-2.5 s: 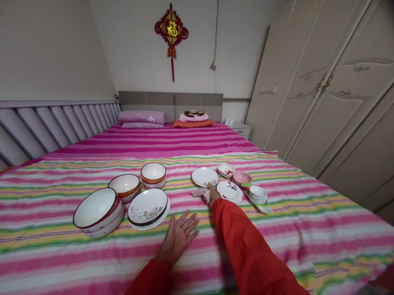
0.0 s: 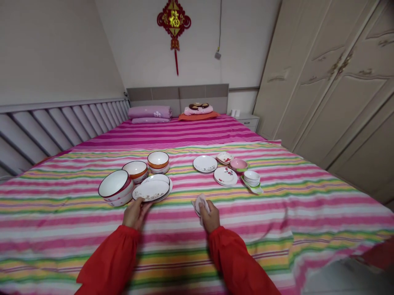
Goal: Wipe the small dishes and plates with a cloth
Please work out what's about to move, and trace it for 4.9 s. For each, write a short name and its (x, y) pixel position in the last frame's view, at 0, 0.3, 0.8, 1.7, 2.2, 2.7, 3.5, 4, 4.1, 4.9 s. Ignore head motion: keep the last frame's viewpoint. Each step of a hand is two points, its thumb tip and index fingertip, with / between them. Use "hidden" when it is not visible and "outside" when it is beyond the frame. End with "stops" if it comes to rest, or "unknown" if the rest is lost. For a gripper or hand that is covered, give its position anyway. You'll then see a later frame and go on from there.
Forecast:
white floral plate with dark rim: (151, 188) (173, 193) (187, 198) (191, 200) stops
pale pink cloth: (201, 205) (203, 206) (209, 206) (180, 193) (189, 203) (185, 200) (179, 191) (194, 189) (188, 184) (186, 185)
left hand: (145, 199)/(144, 195) (168, 206)/(166, 193) (182, 211)/(180, 193) (181, 212)/(183, 193) (182, 213)/(186, 193) (182, 214)/(184, 193) (175, 197)/(184, 193) stops
right hand: (201, 203)/(201, 208) (204, 201)/(202, 202) (217, 199)/(213, 201) (185, 200)/(177, 190) (195, 212)/(188, 199) (190, 204)/(185, 187) (180, 204)/(175, 194) (197, 197)/(192, 188) (189, 194)/(187, 184) (186, 196)/(185, 184)

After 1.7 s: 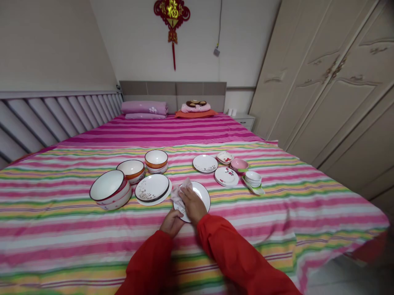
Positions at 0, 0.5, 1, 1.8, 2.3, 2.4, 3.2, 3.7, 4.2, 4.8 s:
white floral plate with dark rim: (192, 202) (191, 202) (191, 201) (191, 200) (190, 201) (190, 201) (190, 201) (194, 203) (201, 190) (191, 203)
pale pink cloth: (181, 194) (190, 205) (186, 202) (179, 193) (196, 190) (189, 185) (187, 187) (187, 204) (209, 181) (213, 188)
left hand: (182, 215)/(183, 194) (184, 216)/(186, 194) (184, 217)/(184, 194) (175, 199)/(184, 194) (176, 199)/(187, 192) (176, 200)/(185, 192) (177, 200)/(184, 193) (178, 199)/(189, 195) (175, 198)/(185, 193) (175, 200)/(185, 194)
right hand: (185, 202)/(177, 192) (196, 215)/(190, 201) (192, 206)/(186, 188) (182, 207)/(176, 196) (199, 199)/(194, 189) (191, 195)/(188, 185) (187, 198)/(186, 185) (191, 219)/(182, 211) (203, 184)/(202, 181) (213, 182)/(212, 183)

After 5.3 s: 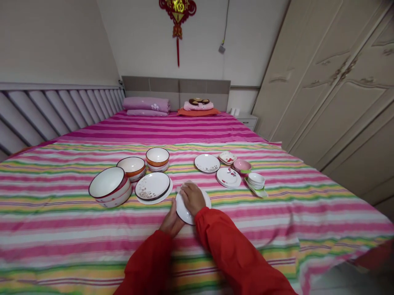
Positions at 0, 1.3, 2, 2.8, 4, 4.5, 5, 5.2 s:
white floral plate with dark rim: (193, 205) (194, 206) (194, 206) (193, 206) (194, 206) (194, 209) (192, 198) (202, 186)
pale pink cloth: (182, 190) (179, 195) (186, 195) (178, 199) (176, 196) (201, 205) (198, 196) (217, 187)
right hand: (182, 191)/(179, 189) (185, 198)/(180, 192) (190, 201)/(185, 194) (181, 198)/(176, 193) (181, 195)/(176, 194) (197, 215)/(201, 200) (207, 203)/(199, 191) (214, 186)/(210, 183)

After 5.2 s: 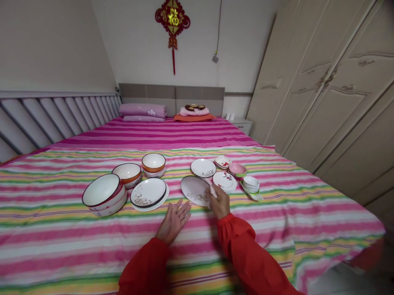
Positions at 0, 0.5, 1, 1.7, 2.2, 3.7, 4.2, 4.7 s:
white floral plate with dark rim: (198, 191) (189, 211) (190, 210) (188, 208) (190, 209) (188, 199) stops
pale pink cloth: (212, 191) (207, 205) (180, 196) (189, 193) (194, 213) (199, 227) (213, 208) (187, 202)
left hand: (171, 203)/(181, 198) (177, 207)/(187, 202) (172, 204)/(185, 198) (173, 205)/(184, 197) (174, 206)/(188, 201) (176, 205)/(183, 198) (182, 211)/(182, 200) (183, 214)/(182, 199)
right hand: (209, 190)/(206, 188) (205, 193)/(206, 200) (174, 214)/(175, 198) (188, 206)/(187, 194) (197, 224)/(191, 221) (196, 206)/(194, 211) (224, 195)/(216, 198) (186, 219)/(179, 209)

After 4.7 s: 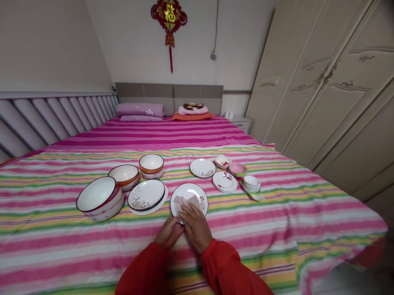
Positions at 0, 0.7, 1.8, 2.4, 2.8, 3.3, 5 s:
white floral plate with dark rim: (189, 204) (190, 206) (190, 205) (191, 207) (188, 205) (188, 204) (204, 167)
pale pink cloth: (186, 204) (198, 205) (185, 204) (202, 209) (206, 244) (198, 234) (199, 206)
left hand: (183, 217)/(182, 201) (184, 220)/(185, 203) (183, 221)/(183, 203) (184, 222)/(187, 206) (181, 217)/(183, 202) (180, 213)/(183, 203) (177, 209)/(181, 199)
right hand: (186, 222)/(178, 211) (198, 220)/(189, 206) (185, 221)/(176, 209) (201, 223)/(192, 213) (200, 222)/(201, 232) (195, 213)/(194, 219) (202, 191)/(201, 198)

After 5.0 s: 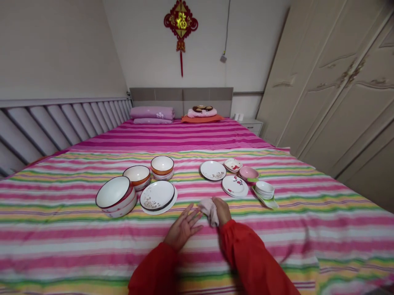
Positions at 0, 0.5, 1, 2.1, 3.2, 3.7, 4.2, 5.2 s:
white floral plate with dark rim: (157, 195) (157, 195) (157, 194) (165, 200) (194, 207) (195, 208) stops
pale pink cloth: (209, 210) (208, 225) (208, 224) (208, 224) (200, 194) (195, 211) (192, 192) (182, 196)
left hand: (187, 211)/(190, 202) (182, 217)/(185, 214) (153, 202)/(148, 211) (166, 214)/(161, 199) (190, 223)/(190, 204) (189, 225)/(191, 206) (189, 225)/(190, 207) (188, 228)/(189, 204)
right hand: (212, 194)/(210, 201) (212, 210)/(211, 218) (213, 211)/(211, 218) (213, 210)/(211, 218) (193, 205)/(191, 194) (200, 231)/(189, 224) (186, 207)/(182, 196) (182, 210)/(172, 204)

